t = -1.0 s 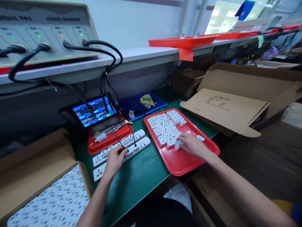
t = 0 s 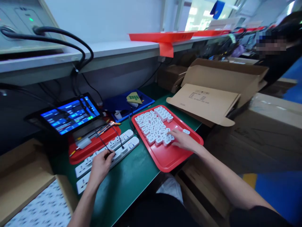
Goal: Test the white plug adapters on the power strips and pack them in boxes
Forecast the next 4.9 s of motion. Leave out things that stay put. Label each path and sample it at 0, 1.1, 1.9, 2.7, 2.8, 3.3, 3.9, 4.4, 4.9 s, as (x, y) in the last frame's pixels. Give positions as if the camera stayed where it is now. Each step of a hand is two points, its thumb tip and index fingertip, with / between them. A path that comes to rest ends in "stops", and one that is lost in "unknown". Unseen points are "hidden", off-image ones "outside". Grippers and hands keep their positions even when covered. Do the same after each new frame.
black test cable: (105, 145) (107, 146) (107, 146) (107, 146) (107, 146) (108, 146) (108, 146) (70, 168) (75, 167)
black test cable: (119, 138) (119, 138) (119, 138) (119, 138) (119, 138) (120, 140) (116, 139) (96, 155) (96, 155)
white plug adapter: hidden (154, 152) (80, 182) (87, 182) (88, 181) (87, 185) stops
white plug adapter: hidden (158, 150) (124, 180) (97, 173) (101, 174) stops
left hand: (114, 153)/(114, 154) (132, 162)/(126, 153) (81, 183)/(81, 175) (87, 184)/(90, 177) (88, 183)/(90, 174) (113, 158)/(114, 160) (113, 159)/(114, 158) (79, 181)/(81, 185) (81, 182)/(83, 185)
right hand: (173, 143)/(167, 134) (159, 155)/(156, 151) (122, 185)/(121, 183) (101, 175)/(94, 171) (107, 167)/(106, 164) (122, 151)/(123, 152) (117, 151)/(119, 153) (97, 170)/(99, 171) (96, 171)/(99, 170)

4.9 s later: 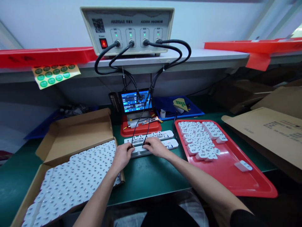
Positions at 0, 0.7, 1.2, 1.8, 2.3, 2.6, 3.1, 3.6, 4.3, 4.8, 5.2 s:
cardboard box full of adapters: (76, 164) (76, 164) (76, 164) (76, 164) (76, 164) (76, 164) (74, 169) (58, 171) (66, 198) (69, 194) (69, 191)
white plug adapter: hidden hidden (160, 149) (93, 160) (41, 172) (45, 171) hidden hidden hidden hidden hidden
white plug adapter: hidden hidden (167, 146) (128, 159) (54, 164) (52, 167) hidden hidden hidden hidden hidden
left hand: (133, 148)/(133, 151) (133, 147)/(132, 145) (160, 150)/(160, 148) (97, 152)/(101, 146) (37, 174)/(45, 170) (42, 173)/(50, 170) (40, 165)/(47, 162) (19, 164)/(23, 160) outside outside unknown
right hand: (144, 146)/(145, 147) (146, 146)/(146, 144) (166, 148)/(162, 145) (128, 157)/(125, 152) (66, 162)/(57, 162) (59, 165)/(58, 165) (105, 142)/(113, 135) (91, 129)/(99, 121) (118, 185)/(117, 168) (127, 190)/(115, 178) (126, 185)/(115, 177)

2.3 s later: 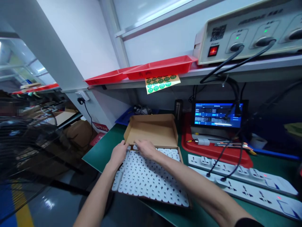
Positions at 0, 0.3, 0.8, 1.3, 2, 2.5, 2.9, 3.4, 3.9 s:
cardboard box full of adapters: (152, 161) (152, 161) (149, 159) (143, 155) (148, 182) (146, 179) (148, 178) (147, 168) (132, 181)
left hand: (125, 148)/(128, 148) (126, 149)/(129, 149) (127, 142)/(128, 142) (119, 137)/(120, 135) (109, 188)/(110, 171) (113, 212)/(116, 183) unknown
right hand: (141, 149)/(136, 146) (138, 149)/(136, 148) (175, 146)/(179, 141) (167, 129)/(170, 123) (190, 205)/(188, 183) (199, 218)/(186, 193) (198, 211)/(185, 191) (194, 193)/(183, 178) (162, 202)/(155, 183)

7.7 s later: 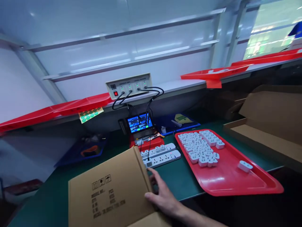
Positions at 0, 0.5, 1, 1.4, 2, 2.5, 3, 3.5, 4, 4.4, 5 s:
empty cardboard box: (111, 192) (111, 175) (111, 163) stops
black test cable: (141, 146) (141, 146) (141, 146) (141, 146) (141, 146) (141, 146) (141, 146) (141, 146) (141, 150) (140, 148) (157, 144)
black test cable: (149, 151) (149, 151) (149, 151) (149, 151) (149, 151) (149, 151) (149, 151) (149, 151) (150, 149) (157, 143) (167, 144)
white plug adapter: hidden hidden hidden (202, 156) (203, 160) (163, 165) (160, 156) (163, 156) stops
white plug adapter: hidden hidden hidden (216, 151) (224, 156) (181, 155) (173, 151) (167, 154) stops

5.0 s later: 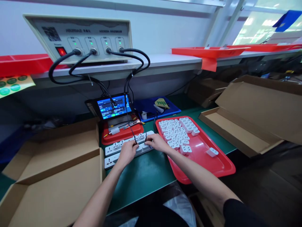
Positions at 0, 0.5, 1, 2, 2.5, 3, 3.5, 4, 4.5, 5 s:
white plug adapter: (115, 161) (115, 161) (115, 161) (106, 165) (92, 201) (92, 200) (92, 199) stops
white plug adapter: hidden hidden hidden (113, 165) (98, 199) (98, 197) (99, 195) stops
white plug adapter: hidden hidden hidden hidden hidden hidden (183, 151) (142, 171) (114, 159) (114, 159)
white plug adapter: hidden hidden hidden hidden hidden hidden (188, 150) (148, 166) (134, 161) (122, 156)
left hand: (138, 145)/(139, 147) (138, 145)/(138, 147) (137, 149)/(137, 147) (108, 162)/(108, 154) (94, 194)/(94, 198) (137, 171)/(136, 164) (177, 168)/(176, 158) (145, 168)/(147, 161) (114, 159)/(117, 154) (116, 161)/(119, 156)
right hand: (146, 143)/(147, 144) (146, 144)/(148, 145) (146, 144)/(148, 144) (113, 162)/(113, 157) (104, 212)/(109, 202) (169, 152)/(170, 152) (183, 150)/(185, 143) (149, 168)/(145, 159) unknown

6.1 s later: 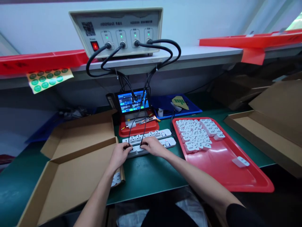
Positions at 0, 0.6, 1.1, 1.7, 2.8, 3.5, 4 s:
white plug adapter: hidden hidden hidden hidden (136, 162) (116, 176) (103, 186)
white plug adapter: hidden hidden hidden (159, 145) (147, 161) (123, 175) (107, 184)
left hand: (132, 147)/(132, 150) (131, 148)/(131, 151) (131, 149)/(132, 151) (140, 148)/(140, 146) (138, 158)/(137, 150) unknown
right hand: (142, 147)/(142, 147) (141, 146)/(141, 147) (141, 147)/(141, 147) (152, 148)/(151, 138) (150, 161)/(148, 155) (170, 158)/(165, 148) (191, 146)/(185, 144)

